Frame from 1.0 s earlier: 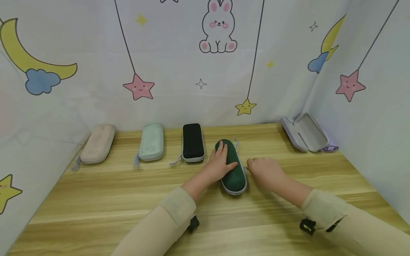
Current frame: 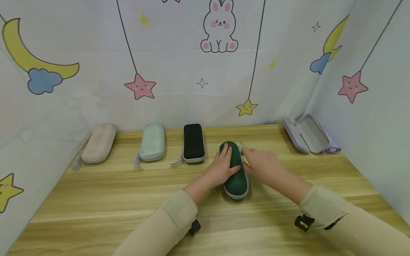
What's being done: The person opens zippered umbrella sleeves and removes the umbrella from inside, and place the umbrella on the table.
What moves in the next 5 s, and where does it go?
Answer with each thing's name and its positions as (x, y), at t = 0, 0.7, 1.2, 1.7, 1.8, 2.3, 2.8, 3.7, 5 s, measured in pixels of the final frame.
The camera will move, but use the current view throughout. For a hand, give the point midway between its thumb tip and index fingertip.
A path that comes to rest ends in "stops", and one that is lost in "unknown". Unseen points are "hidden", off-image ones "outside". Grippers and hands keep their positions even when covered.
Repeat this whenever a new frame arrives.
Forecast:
dark green zippered case: (234, 169) (233, 168) (234, 167) (239, 167) (239, 167) (243, 167) (242, 167) (237, 170) (241, 162)
dark green folded umbrella: hidden hidden hidden (233, 170) (233, 170) (237, 173) (236, 173) (267, 152) (261, 159)
left hand: (232, 155) (220, 152) (221, 168) (220, 170) (220, 170) (223, 173) (223, 175) (217, 172) (227, 165)
right hand: (239, 160) (230, 179) (231, 175) (231, 179) (233, 176) (227, 165) (224, 166) (258, 144) (259, 167)

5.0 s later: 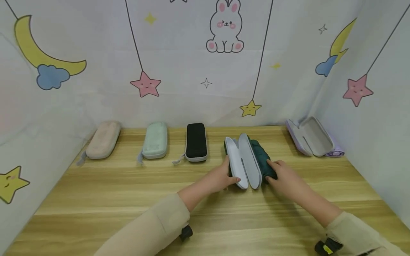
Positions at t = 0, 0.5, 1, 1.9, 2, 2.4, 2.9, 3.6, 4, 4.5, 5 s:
dark green zippered case: (243, 163) (250, 148) (253, 140) stops
dark green folded umbrella: (263, 161) (266, 148) (269, 140) stops
black zippered case: (197, 142) (197, 142) (197, 142) (197, 142) (197, 142) (197, 142) (197, 142) (199, 143) (204, 148) (212, 158) (212, 160)
left hand: (229, 165) (238, 151) (242, 142) (236, 149) (233, 152) (211, 159) (185, 163) (181, 158) stops
right hand: (262, 168) (266, 155) (268, 147) (251, 139) (243, 141) (221, 145) (198, 145) (190, 150) (193, 155) (195, 159) (192, 153)

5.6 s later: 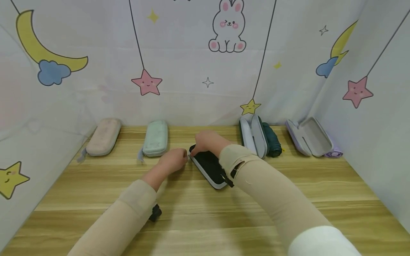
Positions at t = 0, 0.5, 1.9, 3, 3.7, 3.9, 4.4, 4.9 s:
left hand: (183, 158) (184, 162) (188, 171) (207, 142) (203, 143) stops
right hand: (192, 151) (193, 146) (199, 151) (194, 192) (195, 194) (197, 191) (213, 189) (222, 179)

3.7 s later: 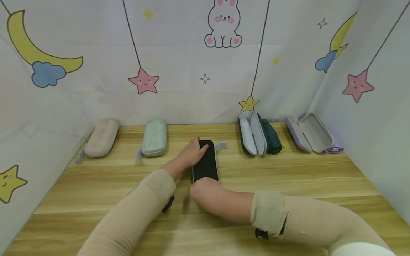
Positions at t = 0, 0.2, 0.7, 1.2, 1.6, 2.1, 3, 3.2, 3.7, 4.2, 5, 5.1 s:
black zippered case: (205, 164) (205, 164) (205, 164) (205, 165) (205, 166) (205, 168) (205, 168) (204, 168) (204, 167) (207, 166) (217, 165) (217, 165)
black folded umbrella: hidden hidden hidden hidden hidden hidden hidden hidden hidden (201, 167) (211, 168) (211, 168)
left hand: (201, 141) (200, 141) (198, 142) (199, 142) (199, 143) (199, 145) (199, 145) (198, 144) (189, 159) (189, 159) (196, 175) (197, 176)
right hand: (193, 192) (195, 190) (211, 187) (220, 176) (218, 168) (216, 158) (199, 180) (195, 183) (194, 180) (203, 178) (204, 154) (203, 151)

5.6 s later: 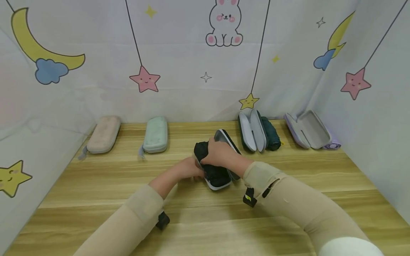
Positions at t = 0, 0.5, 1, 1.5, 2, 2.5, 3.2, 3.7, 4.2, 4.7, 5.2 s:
black zippered case: (218, 161) (216, 159) (207, 160) (190, 157) (191, 156) (188, 155) (188, 151) (188, 137) (188, 130) stops
black folded umbrella: (211, 164) (209, 159) (211, 137) (227, 135) (222, 149) (213, 152) (212, 150) (210, 139) (208, 132) stops
left hand: (201, 175) (197, 171) (184, 161) (169, 160) (169, 160) (171, 157) (191, 169) (187, 156) (188, 148) (190, 146) (181, 136)
right hand: (203, 148) (200, 145) (204, 122) (221, 122) (216, 137) (208, 138) (208, 157) (205, 145) (205, 137) (206, 134) (206, 133)

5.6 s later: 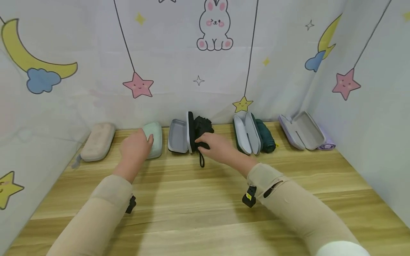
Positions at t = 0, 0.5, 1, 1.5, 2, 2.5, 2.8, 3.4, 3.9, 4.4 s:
mint green zippered case: (151, 140) (151, 141) (150, 143) (145, 152) (144, 162) (145, 171) (149, 176) (172, 180) (190, 179) (209, 176)
left hand: (145, 139) (149, 150) (149, 152) (139, 161) (132, 172) (130, 176) (135, 179) (159, 180) (176, 179) (195, 177)
right hand: (194, 146) (190, 168) (183, 172) (176, 174) (167, 171) (163, 170) (161, 170) (182, 177) (198, 178) (215, 174)

